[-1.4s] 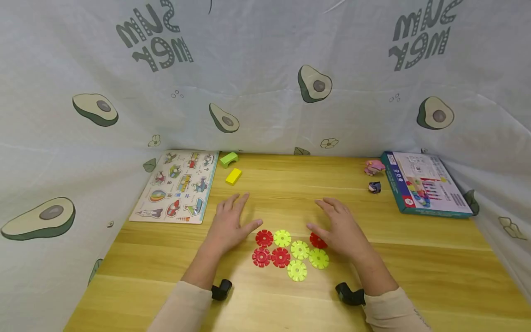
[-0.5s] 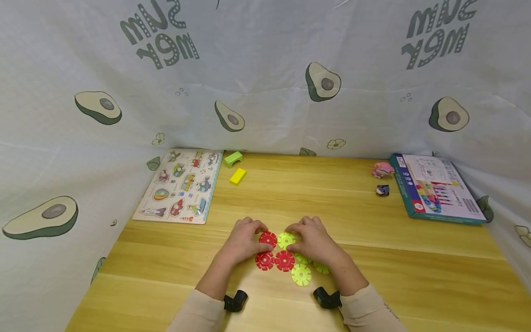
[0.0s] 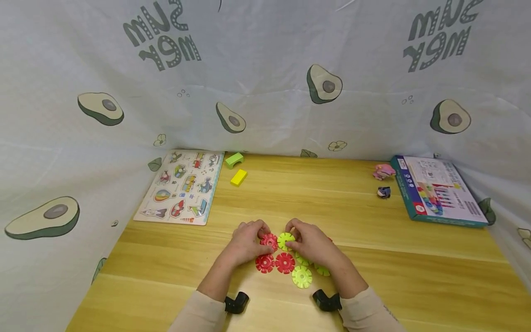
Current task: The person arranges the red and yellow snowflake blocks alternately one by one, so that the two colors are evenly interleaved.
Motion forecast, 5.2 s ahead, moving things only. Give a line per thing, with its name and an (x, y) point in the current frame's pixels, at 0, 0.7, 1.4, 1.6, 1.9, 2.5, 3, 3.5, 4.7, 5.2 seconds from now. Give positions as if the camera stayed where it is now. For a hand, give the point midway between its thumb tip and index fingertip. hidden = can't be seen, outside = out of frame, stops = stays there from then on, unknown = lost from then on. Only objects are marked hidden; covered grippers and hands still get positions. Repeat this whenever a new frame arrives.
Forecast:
red snowflake block: (269, 243) (245, 200) (239, 200) stops
yellow snowflake block: (286, 242) (285, 222) (257, 201) stops
red snowflake block: (265, 263) (265, 263) (265, 263) (265, 263) (265, 263) (265, 263) (265, 263) (264, 262) (272, 220) (272, 201)
left hand: (281, 242) (257, 197) (248, 196) (247, 196) (247, 199) (248, 199) (258, 201) (271, 203) stops
right hand: (296, 241) (294, 221) (264, 199) (263, 199) (264, 199) (264, 201) (274, 207) (272, 259) (281, 219) (283, 201)

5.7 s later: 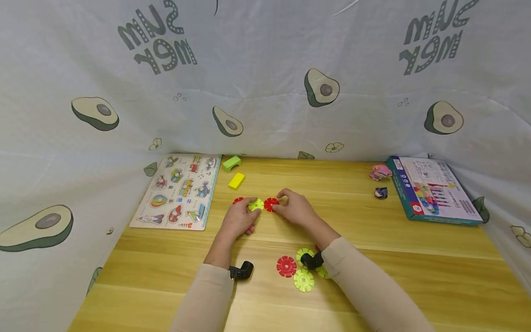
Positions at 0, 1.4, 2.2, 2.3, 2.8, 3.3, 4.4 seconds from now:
yellow snowflake block: (305, 255) (307, 259) (307, 257) (307, 254) (294, 212) (287, 208) (289, 208)
left hand: (269, 206) (284, 208) (283, 207) (283, 207) (283, 207) (283, 207) (299, 211)
right hand: (285, 204) (318, 261) (317, 257) (316, 252) (304, 210) (301, 207) (301, 261)

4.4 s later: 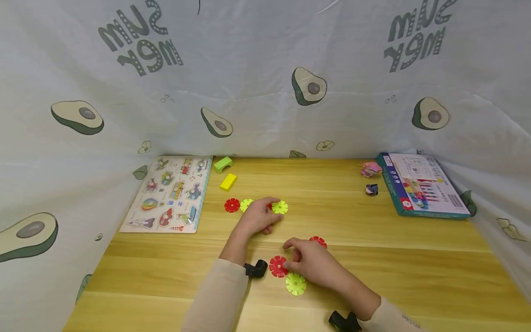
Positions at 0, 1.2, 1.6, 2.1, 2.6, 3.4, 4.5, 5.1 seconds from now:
red snowflake block: (279, 267) (279, 266) (289, 249) (303, 211) (296, 209) stops
right hand: (293, 261) (287, 266) (297, 248) (313, 210) (310, 207) (310, 230) (306, 287) (311, 284)

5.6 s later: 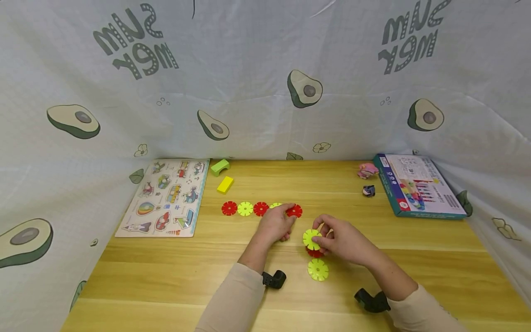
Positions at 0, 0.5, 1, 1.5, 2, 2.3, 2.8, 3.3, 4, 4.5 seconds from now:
yellow snowflake block: (312, 239) (310, 212) stops
red snowflake block: (315, 251) (315, 251) (315, 251) (315, 251) (315, 247) (316, 247) (317, 248) (327, 234) (327, 213) (326, 212)
left hand: (306, 213) (306, 213) (306, 212) (307, 213) (325, 214) stops
right hand: (323, 238) (322, 209) (323, 209) (326, 217) (327, 244) (325, 248) (327, 248) (338, 230) (342, 211) (342, 212)

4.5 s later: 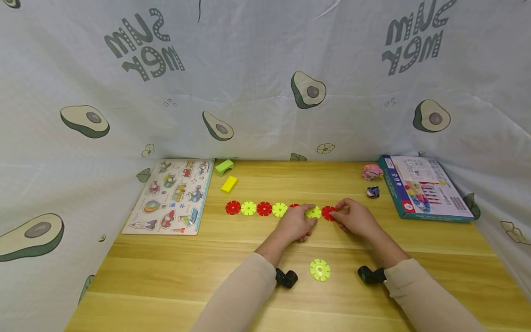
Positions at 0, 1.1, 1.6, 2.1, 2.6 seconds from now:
yellow snowflake block: (320, 270) (321, 270) (323, 272) (337, 253) (350, 217)
left hand: (328, 215) (348, 216) stops
right hand: (345, 213) (330, 273) (333, 272) (348, 251) (366, 215)

